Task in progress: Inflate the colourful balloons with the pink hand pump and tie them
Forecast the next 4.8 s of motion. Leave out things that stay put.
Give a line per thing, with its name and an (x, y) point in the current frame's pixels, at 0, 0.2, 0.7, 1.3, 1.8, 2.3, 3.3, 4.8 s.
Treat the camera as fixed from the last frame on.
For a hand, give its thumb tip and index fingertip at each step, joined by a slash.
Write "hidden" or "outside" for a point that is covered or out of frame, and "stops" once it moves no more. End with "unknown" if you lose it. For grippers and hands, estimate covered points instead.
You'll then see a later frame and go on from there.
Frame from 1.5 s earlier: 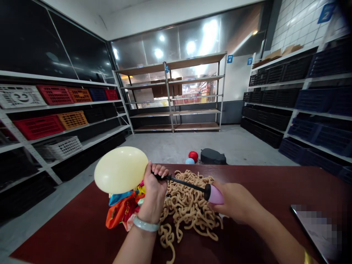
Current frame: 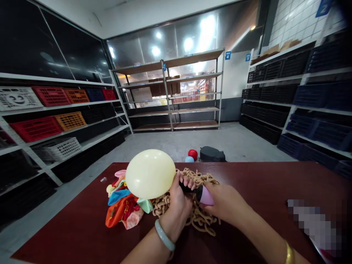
pale yellow balloon: (150, 174) (150, 169) (122, 170) (151, 171) (110, 171) (149, 169) (129, 169) (168, 153)
pink hand pump: (205, 195) (202, 195) (210, 192) (203, 195) (210, 193) (207, 193) (211, 194) (237, 179)
left hand: (180, 170)/(181, 180) (177, 168)/(177, 178) (155, 162)/(154, 172) (178, 169)/(179, 180) (147, 161)/(147, 172) (181, 169)/(184, 179) (164, 163)/(166, 175) (192, 174)/(190, 190)
right hand: (207, 204)/(206, 192) (204, 205)/(204, 193) (211, 201)/(210, 189) (206, 205)/(206, 194) (210, 204)/(209, 190) (208, 203)/(209, 192) (212, 203)/(211, 190) (219, 177)/(217, 169)

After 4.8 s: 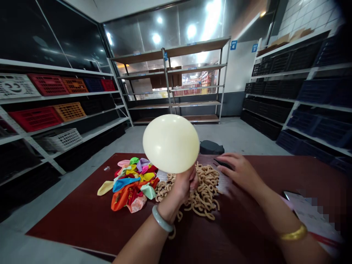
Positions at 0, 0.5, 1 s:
pale yellow balloon: (171, 143) (212, 144) (222, 142)
pink hand pump: (237, 169) (255, 188) (255, 188)
left hand: (195, 164)/(191, 178) (214, 182)/(212, 197) (216, 182)/(216, 192)
right hand: (220, 167)/(218, 160) (206, 177)/(202, 164) (208, 177)/(205, 176)

